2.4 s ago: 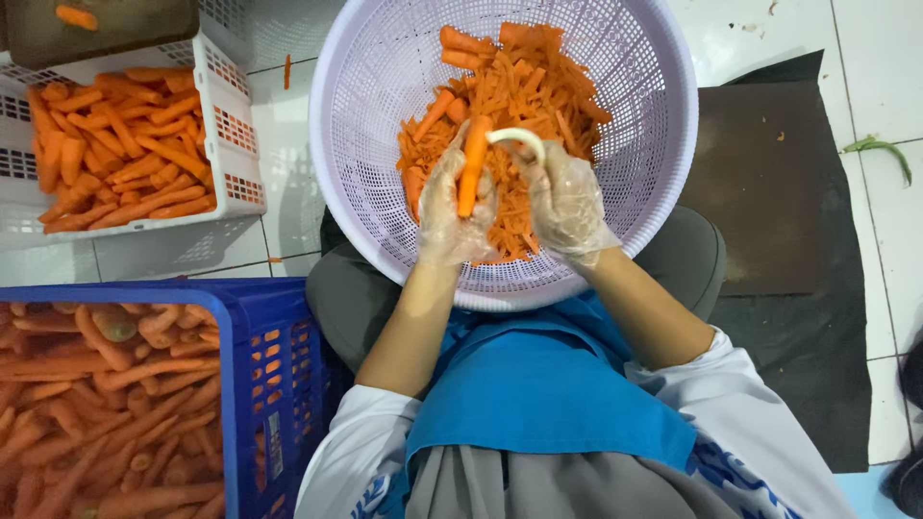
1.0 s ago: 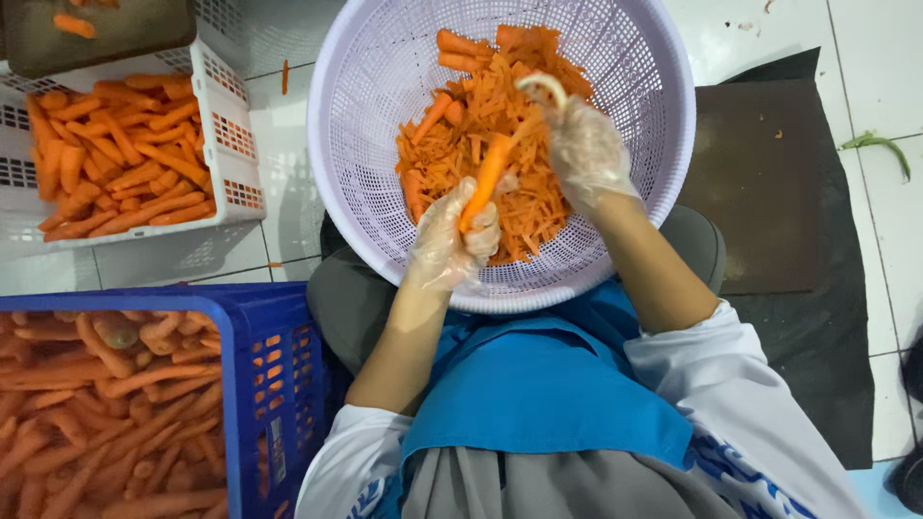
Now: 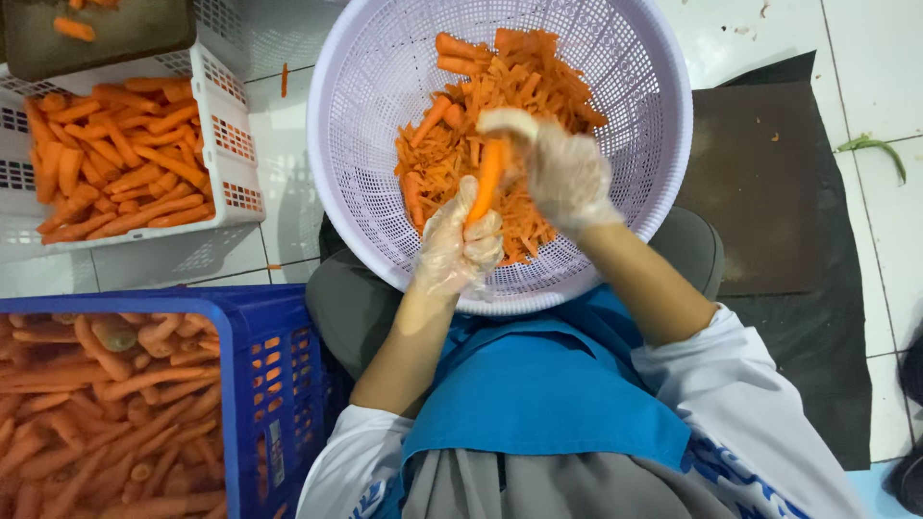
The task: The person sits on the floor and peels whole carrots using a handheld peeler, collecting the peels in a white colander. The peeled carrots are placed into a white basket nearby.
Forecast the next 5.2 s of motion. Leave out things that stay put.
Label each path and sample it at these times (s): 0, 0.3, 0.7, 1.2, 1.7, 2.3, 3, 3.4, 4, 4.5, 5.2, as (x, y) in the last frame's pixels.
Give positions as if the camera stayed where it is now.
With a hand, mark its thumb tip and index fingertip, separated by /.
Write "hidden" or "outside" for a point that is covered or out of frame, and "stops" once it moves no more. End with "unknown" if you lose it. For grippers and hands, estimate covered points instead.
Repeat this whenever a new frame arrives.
white handheld peeler: (528, 130) (541, 136) (555, 93) (517, 136) (505, 154) (546, 112) (512, 124) (577, 72) (575, 85) (551, 101) (547, 102)
slender carrot: (486, 182) (479, 179) (478, 181) (479, 180) (472, 185) (481, 178) (477, 173) (489, 118) (505, 111) (489, 164) (489, 175)
left hand: (462, 183)/(492, 189) (461, 178)/(485, 178) (450, 176)/(500, 167) (460, 178)/(479, 188) (449, 174)/(476, 180) (456, 179)/(476, 187) (452, 176)/(491, 187) (465, 110)/(468, 110) (517, 129)/(501, 123) (473, 147)/(485, 127) (468, 152)/(490, 127)
right hand: (523, 144)/(527, 144) (530, 151)/(545, 162) (550, 113)/(557, 136) (520, 146)/(542, 154) (507, 167)/(526, 172) (540, 126)/(543, 132) (515, 138)/(535, 146) (575, 100)/(563, 115) (537, 119)/(542, 111) (514, 124)/(517, 117) (515, 131)/(517, 136)

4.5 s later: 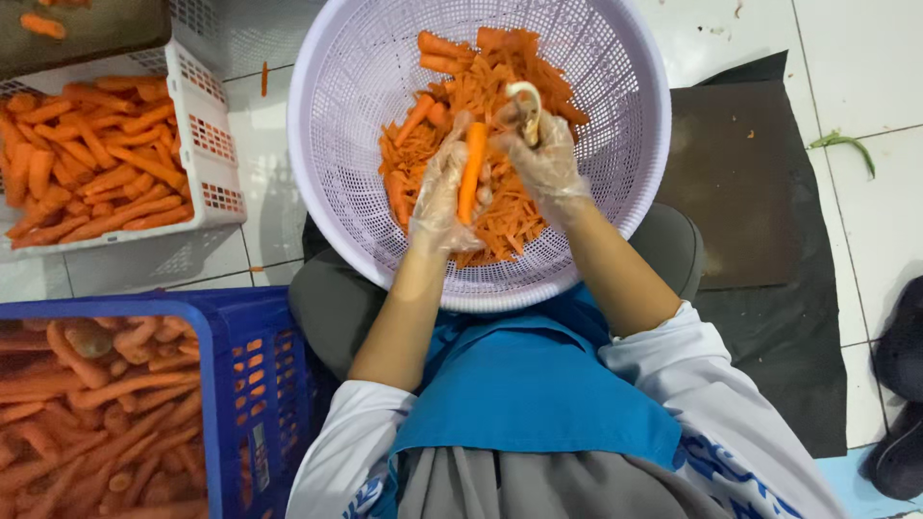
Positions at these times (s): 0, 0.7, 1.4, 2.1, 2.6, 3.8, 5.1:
white handheld peeler: (532, 110) (528, 109) (496, 147) (548, 107) (509, 123) (480, 177) (485, 164)
slender carrot: (472, 172) (471, 183) (455, 193) (447, 178) hidden hidden hidden
tapered carrot: (414, 118) (414, 118) (414, 118) (414, 118) (414, 118) (459, 186) (454, 198)
left hand: (454, 155)/(467, 134) (450, 161)/(472, 135) (439, 161)/(476, 159) (440, 181)/(436, 161) (268, 93)/(261, 96) (442, 169)/(455, 139) (432, 193)/(456, 197)
right hand: (495, 133)/(499, 125) (497, 139)/(499, 143) (499, 145)/(500, 152) (527, 139)/(526, 129) (489, 150)/(496, 144) (480, 189)/(481, 177) (481, 165)/(503, 164)

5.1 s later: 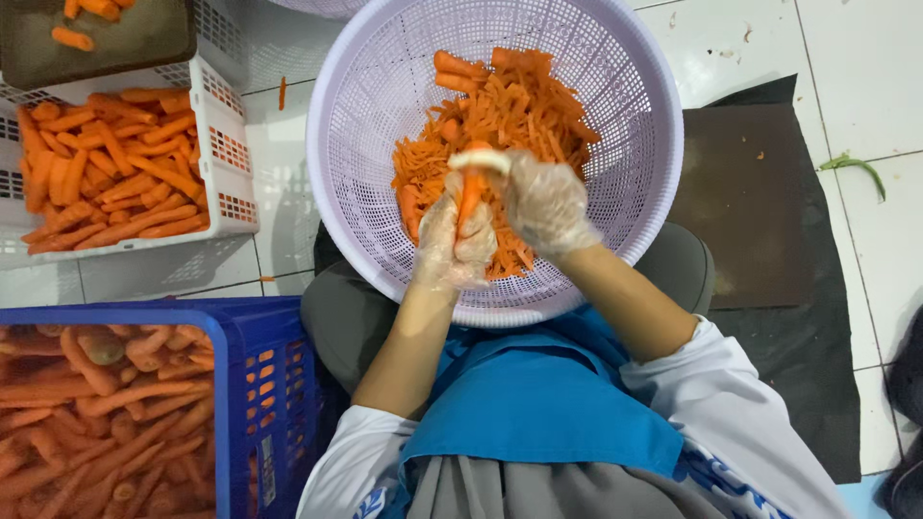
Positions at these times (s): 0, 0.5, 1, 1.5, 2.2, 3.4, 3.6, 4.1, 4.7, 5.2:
white handheld peeler: (499, 164) (491, 186) (488, 193) (488, 192) (511, 132) (541, 106) (552, 122) (493, 182) (495, 186) (508, 174)
left hand: (447, 191)/(470, 195) (448, 182)/(478, 193) (444, 181)/(482, 189) (452, 185)/(477, 186) (450, 184)/(476, 200) (479, 183)/(493, 206) (439, 155)/(472, 164) (448, 173)/(470, 174) (447, 185)/(476, 185) (450, 186)/(473, 181)
right hand: (495, 165)/(515, 166) (492, 177)/(501, 163) (491, 184)/(500, 175) (492, 181)/(504, 176) (509, 146)/(530, 151) (520, 128)/(517, 143) (504, 154)/(512, 158) (503, 184)/(514, 187) (495, 184)/(514, 188) (510, 177)/(509, 170)

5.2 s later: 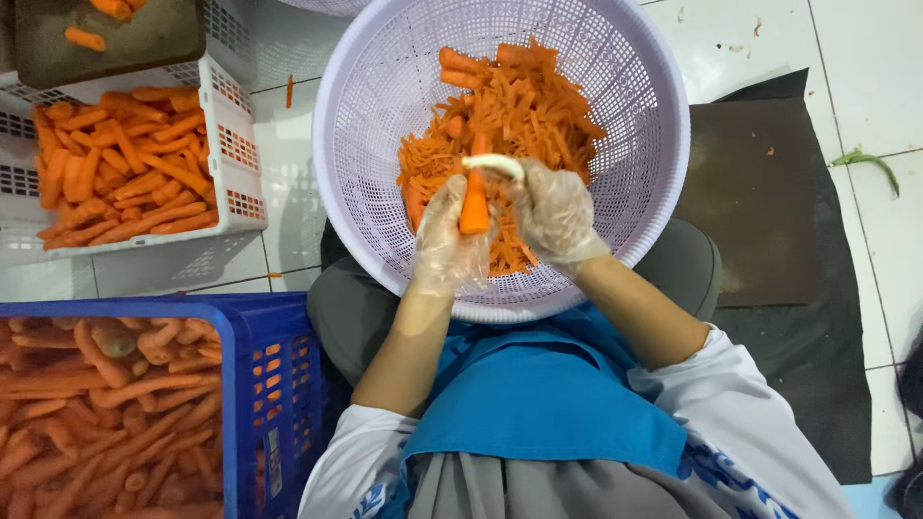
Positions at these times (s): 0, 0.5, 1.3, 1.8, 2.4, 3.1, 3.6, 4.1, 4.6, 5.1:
white handheld peeler: (512, 170) (555, 94) (543, 106) (523, 115) (532, 111) (551, 105) (518, 136) (567, 116) (548, 118) (553, 110)
tapered carrot: (476, 183) (481, 187) (485, 181) (481, 173) (495, 191) (486, 183) (471, 206) (145, 88) hidden hidden
thick carrot: (414, 202) (414, 202) (414, 202) (414, 202) (414, 202) (414, 202) (414, 202) (414, 202) (431, 223) (447, 245)
left hand: (453, 182)/(477, 177) (452, 183)/(496, 187) (455, 187)/(487, 193) (464, 182)/(483, 183) (476, 193)/(496, 192) (466, 192)/(475, 195) (487, 213)/(421, 147) (170, 91)/(122, 101) (435, 146)/(413, 151) (452, 235)/(434, 227)
right hand: (514, 174)/(513, 166) (534, 122)/(526, 138) (521, 133)/(536, 152) (516, 144)/(509, 140) (506, 136)/(503, 144) (520, 130)/(514, 134) (493, 172)/(488, 162) (545, 149)/(537, 154) (523, 130)/(518, 134) (530, 133)/(523, 133)

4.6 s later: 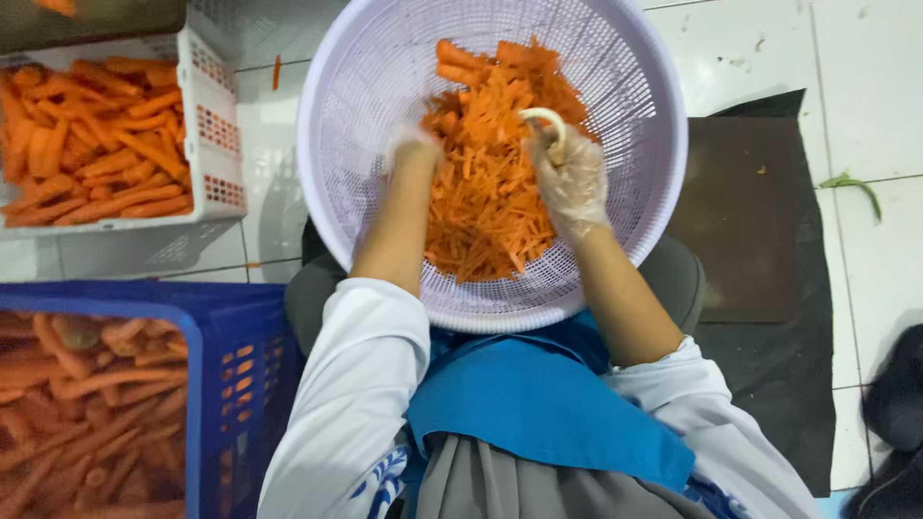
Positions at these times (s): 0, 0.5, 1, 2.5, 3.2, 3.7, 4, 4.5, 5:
white handheld peeler: (557, 127) (561, 118) (567, 109) (489, 199) (510, 173) (508, 165) (530, 129) (537, 132) (545, 120)
thick carrot: (430, 230) (448, 255) (488, 219) (482, 205) (483, 211) (480, 212) (502, 215) (496, 215) (493, 213)
left hand: (433, 145)/(409, 148) (446, 237)/(428, 228) (491, 193)/(494, 181) (438, 190)/(480, 187) (438, 193)/(457, 188) (443, 190)/(477, 192) (455, 189)/(500, 197) (454, 194)/(478, 199) (449, 192)/(475, 201)
right hand: (530, 138)/(525, 142) (536, 140)/(528, 140) (540, 127)/(539, 141) (497, 205)/(507, 197) (510, 185)/(517, 181) (512, 175)/(526, 180) (503, 159)/(500, 160) (524, 146)/(546, 161) (532, 130)/(541, 148)

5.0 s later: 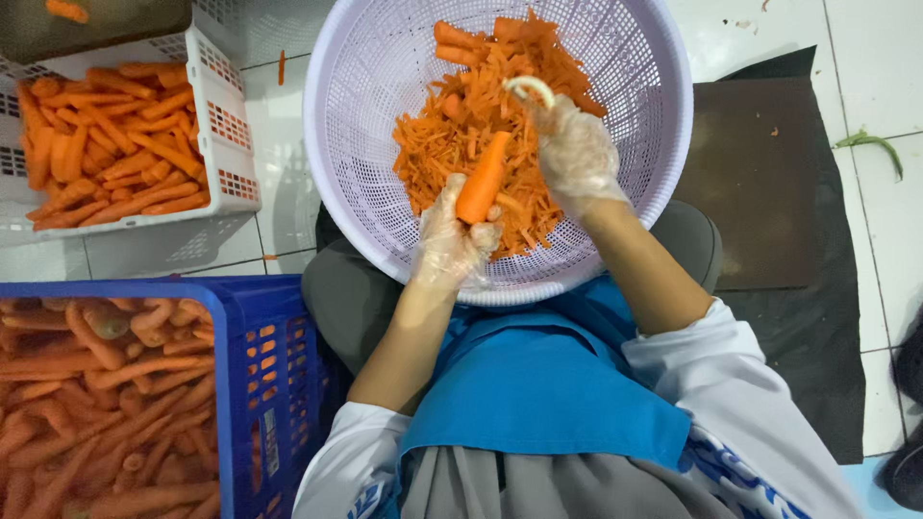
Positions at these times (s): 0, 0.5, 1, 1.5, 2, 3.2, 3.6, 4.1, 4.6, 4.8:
white handheld peeler: (545, 97) (528, 130) (543, 94) (519, 119) (492, 176) (524, 95) (507, 143) (486, 167) (525, 127) (489, 175)
thick carrot: (483, 179) (479, 176) (469, 178) (482, 182) (468, 152) (489, 174) (467, 174) (467, 164) stops
left hand: (451, 173)/(477, 182) (456, 163)/(479, 165) (442, 170)/(479, 176) (460, 179)/(494, 181) (438, 162)/(470, 162) (455, 171)/(491, 171) (441, 165)/(461, 160) (437, 168)/(469, 163) (438, 156)/(465, 153) (442, 163)/(468, 157)
right hand: (532, 107)/(542, 125) (520, 146)/(520, 147) (525, 115)/(530, 119) (516, 117)/(501, 116) (494, 187)/(512, 187) (521, 113)/(513, 141) (511, 150)/(520, 150) (482, 175)/(504, 170) (519, 145)/(527, 155) (495, 175)/(511, 172)

